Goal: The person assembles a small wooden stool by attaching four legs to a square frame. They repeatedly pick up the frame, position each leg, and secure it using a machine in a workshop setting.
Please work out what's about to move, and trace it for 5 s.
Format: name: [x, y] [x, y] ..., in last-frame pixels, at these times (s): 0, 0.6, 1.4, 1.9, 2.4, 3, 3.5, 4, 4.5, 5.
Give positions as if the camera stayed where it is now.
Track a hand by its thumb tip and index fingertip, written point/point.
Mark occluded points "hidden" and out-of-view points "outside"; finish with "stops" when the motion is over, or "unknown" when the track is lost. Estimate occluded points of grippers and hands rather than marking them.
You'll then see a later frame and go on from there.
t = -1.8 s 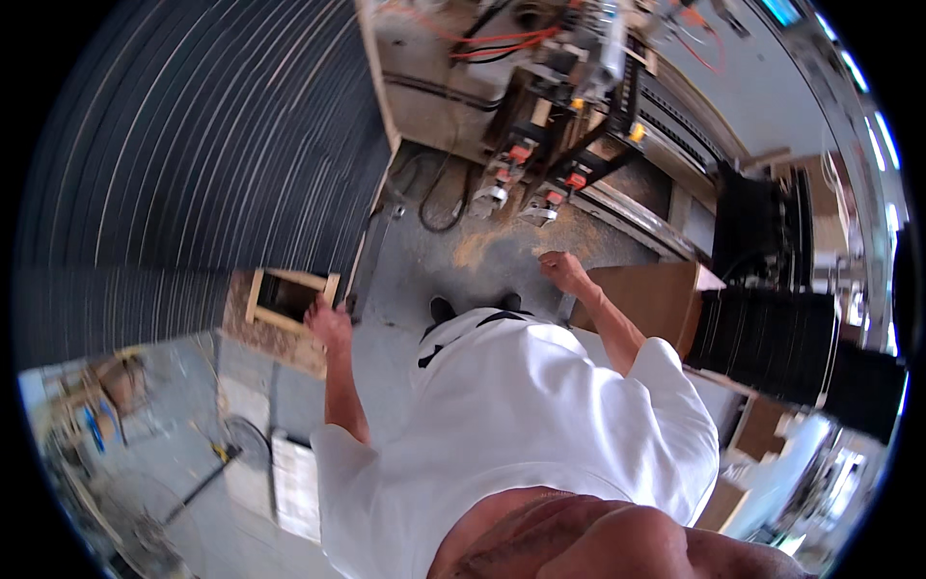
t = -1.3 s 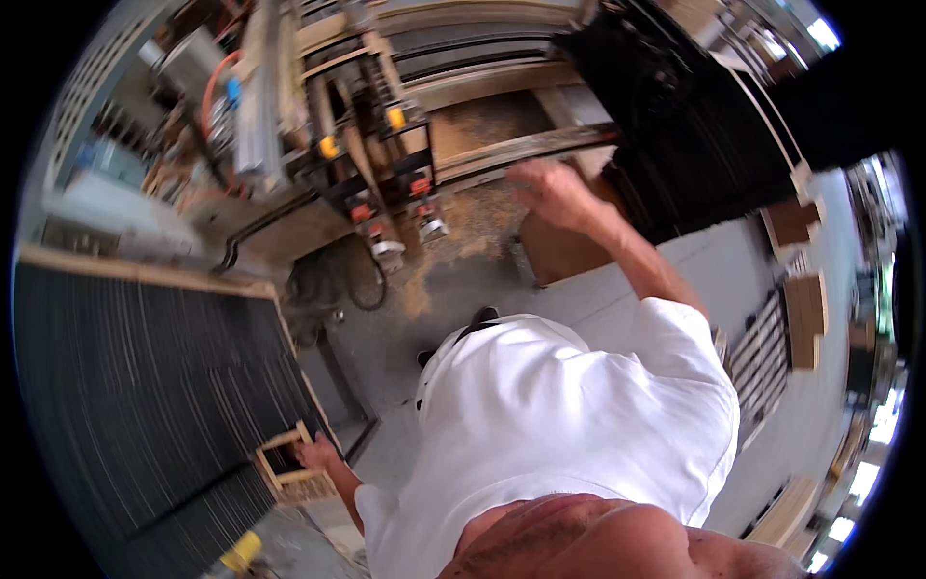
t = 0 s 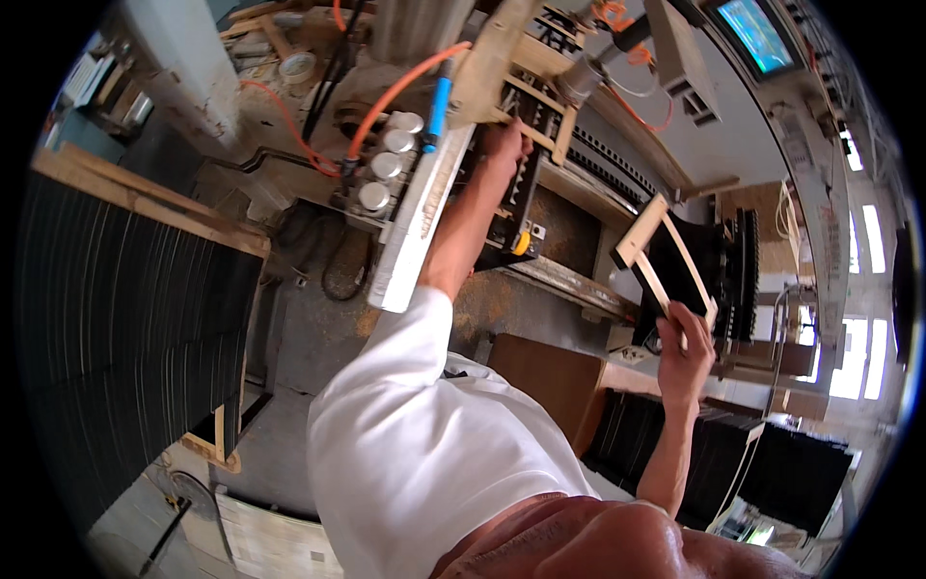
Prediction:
small wooden frame: [531, 116] [462, 274] [394, 312] [382, 327] [338, 419] [217, 496] [194, 410] [187, 421] [192, 429] [197, 429]
small wooden frame: [666, 263] [510, 138] [524, 97] stops
left hand: [518, 120]/[519, 130] [442, 303]/[448, 302] [388, 332]/[391, 334] [383, 346]/[388, 347] [351, 436]/[348, 427] [223, 509]/[223, 498] [186, 419]/[188, 419] [233, 418]/[215, 406] [233, 416]/[210, 409] [416, 342]/[411, 325]
right hand: [666, 323]/[674, 309] [506, 166]/[502, 154] [520, 119]/[517, 110] [520, 118]/[517, 107] [523, 113]/[524, 101] [376, 395]/[367, 386] [433, 386]/[431, 376] [452, 406]/[451, 402] [515, 425]/[519, 409] [725, 490]/[734, 484]

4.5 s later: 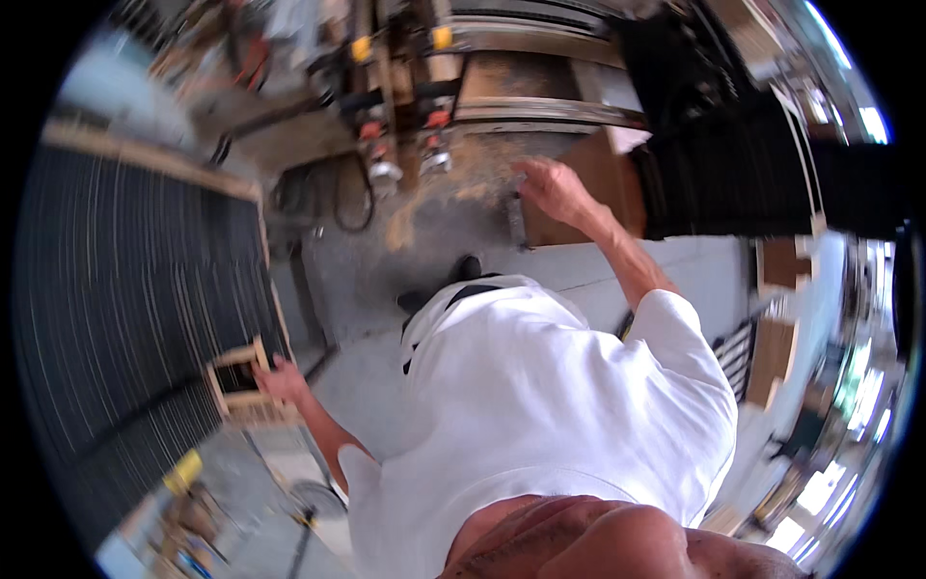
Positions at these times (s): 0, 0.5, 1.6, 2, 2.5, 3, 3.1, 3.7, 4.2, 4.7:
small wooden frame: outside outside [411, 6] [399, 84] [379, 131] [373, 165] [369, 172] [324, 343] [247, 396] [231, 388]
small wooden frame: [800, 159] [785, 153] outside outside outside outside outside outside stops
left hand: [279, 354]/[256, 358] [401, 172]/[391, 162] [397, 48]/[403, 50] [385, 143]/[393, 146] [377, 178]/[380, 184] [376, 206]/[377, 213] [373, 213]/[375, 219] [339, 377]/[339, 370] [250, 420]/[254, 414] [248, 377]/[237, 385]
right hand: [529, 189]/[523, 171] [798, 175]/[804, 171] outside outside outside outside outside outside [413, 228]/[407, 223] [470, 223]/[474, 229]

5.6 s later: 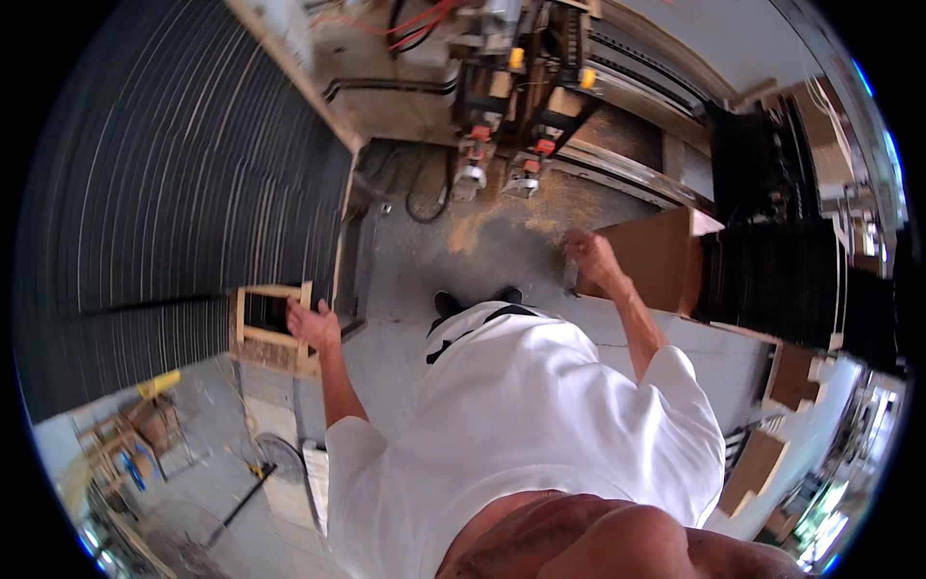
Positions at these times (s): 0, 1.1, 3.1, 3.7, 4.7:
small wooden frame: outside outside [470, 162] [478, 182] [483, 191]
small wooden frame: [841, 282] [841, 269] outside stops
left hand: [320, 303]/[291, 298] [551, 29]/[545, 35] [464, 197]/[468, 197] [471, 207]/[471, 211] [472, 217]/[470, 221]
right hand: [574, 250]/[572, 239] [839, 272]/[844, 266] [554, 4]/outside [550, 2]/outside [544, 4]/outside

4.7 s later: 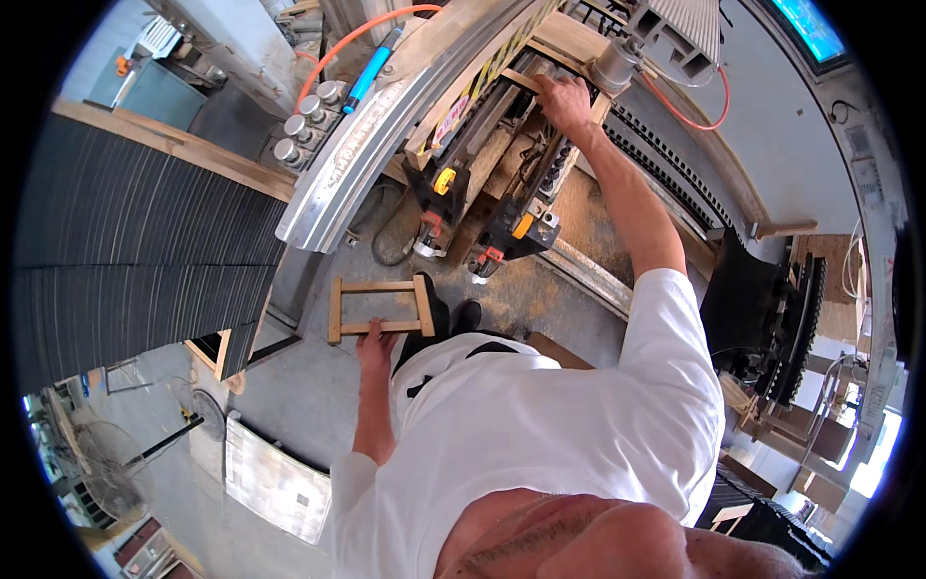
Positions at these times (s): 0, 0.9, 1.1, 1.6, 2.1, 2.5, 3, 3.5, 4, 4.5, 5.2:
small wooden frame: [380, 308] [213, 394] [203, 371] [205, 327] [196, 343] [203, 349] stops
small wooden frame: [547, 75] [549, 80] [549, 80] [549, 80] [549, 80] [549, 80] [549, 80] [549, 80] [532, 138] [429, 241] [386, 273]
small wooden frame: [728, 520] [728, 520] [728, 520] [728, 520] [728, 520] [728, 520] [709, 530] [720, 531] [672, 249] [537, 112] [555, 77]
left hand: [374, 319]/[377, 318] [209, 414]/[213, 408] [196, 384]/[201, 379] [204, 332]/[202, 337] [239, 334]/[221, 326] [271, 337]/[255, 328] [448, 293]/[449, 279] [551, 95]/[551, 108] [534, 156]/[538, 163] [416, 271]/[424, 273] [385, 298]/[388, 299]
right hand: [542, 96]/[536, 77] [381, 282]/[379, 272] [363, 337]/[363, 329] [439, 374]/[442, 373] [449, 387]/[448, 387] [512, 441]/[528, 428] [675, 561]/[694, 558] [686, 562]/[704, 557] [648, 308]/[660, 286] [528, 141]/[526, 126] [552, 99]/[544, 89]

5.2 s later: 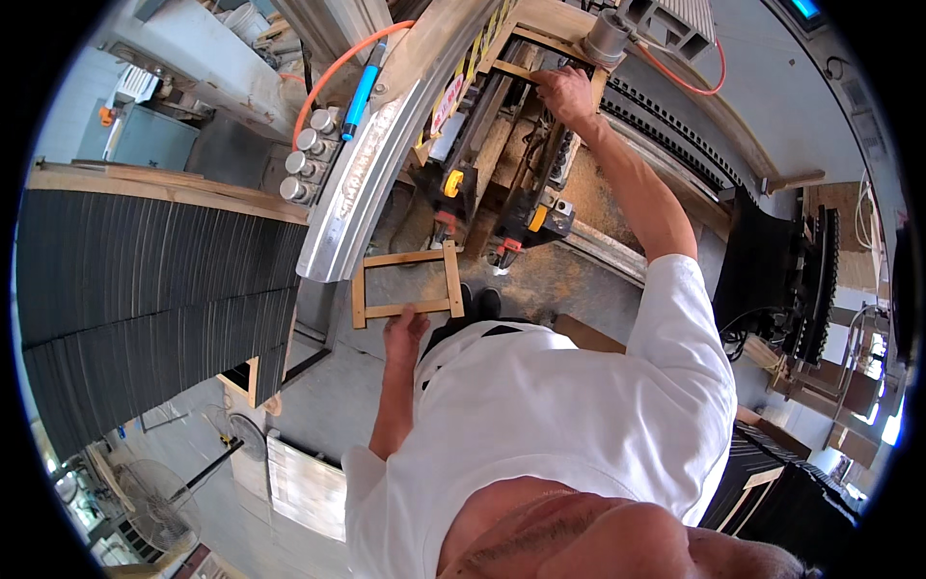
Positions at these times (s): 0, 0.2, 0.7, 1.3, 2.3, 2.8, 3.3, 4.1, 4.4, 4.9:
small wooden frame: [407, 284] [404, 293] [398, 301] [324, 386] [229, 361] [226, 374] [228, 374] [234, 383] stops
small wooden frame: [543, 62] [543, 58] [545, 58] [542, 64] [554, 87] [554, 87] [554, 87] [554, 87] [554, 87] [531, 120]
small wooden frame: [752, 496] [752, 496] [752, 496] [752, 496] [752, 496] [752, 496] [752, 496] [742, 503] [767, 495] [653, 210]
left hand: [410, 307]/[413, 307] [410, 311]/[411, 313] [415, 318]/[417, 319] [350, 397]/[351, 392] [230, 374]/[234, 370] [272, 375]/[254, 366] [264, 370]/[247, 359] [510, 250]/[510, 235] [543, 96]/[542, 102] [529, 138]/[531, 145]
right hand: [544, 86]/[534, 76] [542, 86]/[533, 77] [546, 89]/[540, 75] [540, 87]/[543, 68] [465, 354]/[461, 348] [471, 391]/[475, 394] [514, 386]/[517, 375] [724, 523]/[737, 515] [729, 520]/[745, 514] [637, 242]/[645, 227]

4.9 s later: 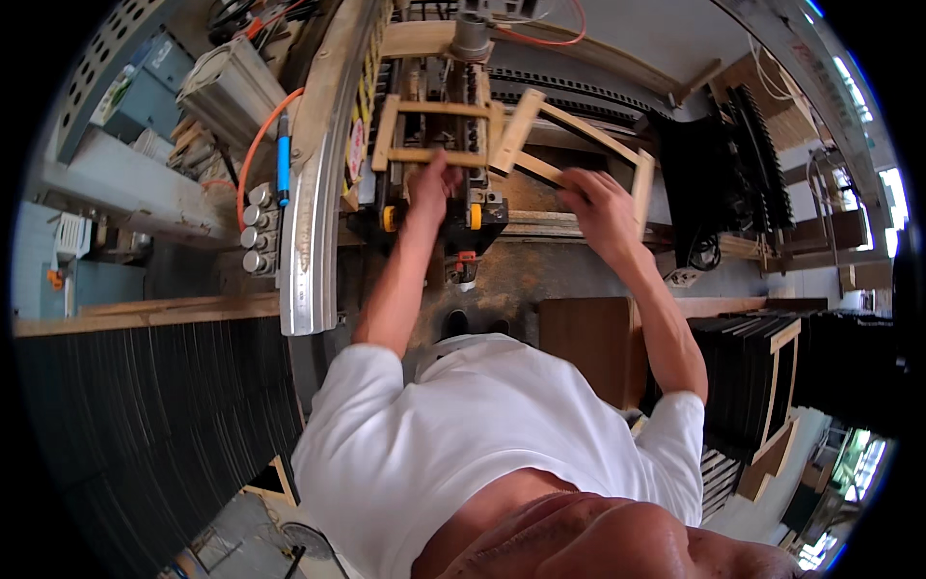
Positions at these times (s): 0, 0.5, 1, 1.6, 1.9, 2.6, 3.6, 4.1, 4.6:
small wooden frame: [438, 133] [426, 293] [409, 318] [412, 338] [403, 368] [295, 519] [247, 496] [271, 491] [275, 498]
small wooden frame: [573, 162] [429, 110] [424, 82] [432, 80] [421, 79] [446, 84] stops
left hand: [443, 152]/[448, 157] [420, 325]/[425, 321] [410, 344]/[414, 343] [417, 354]/[417, 357] [414, 381]/[413, 381] [310, 523]/[310, 515] [290, 459]/[273, 455] [282, 456]/[259, 452] [415, 328]/[407, 314]
right hand: [570, 194]/[571, 178] [422, 138]/[419, 129] [422, 105]/[418, 97] [423, 104]/[418, 96] [418, 105]/[415, 98] [398, 290]/[385, 277] [487, 381]/[486, 377] [599, 398]/[605, 382] [763, 418]/[772, 409]

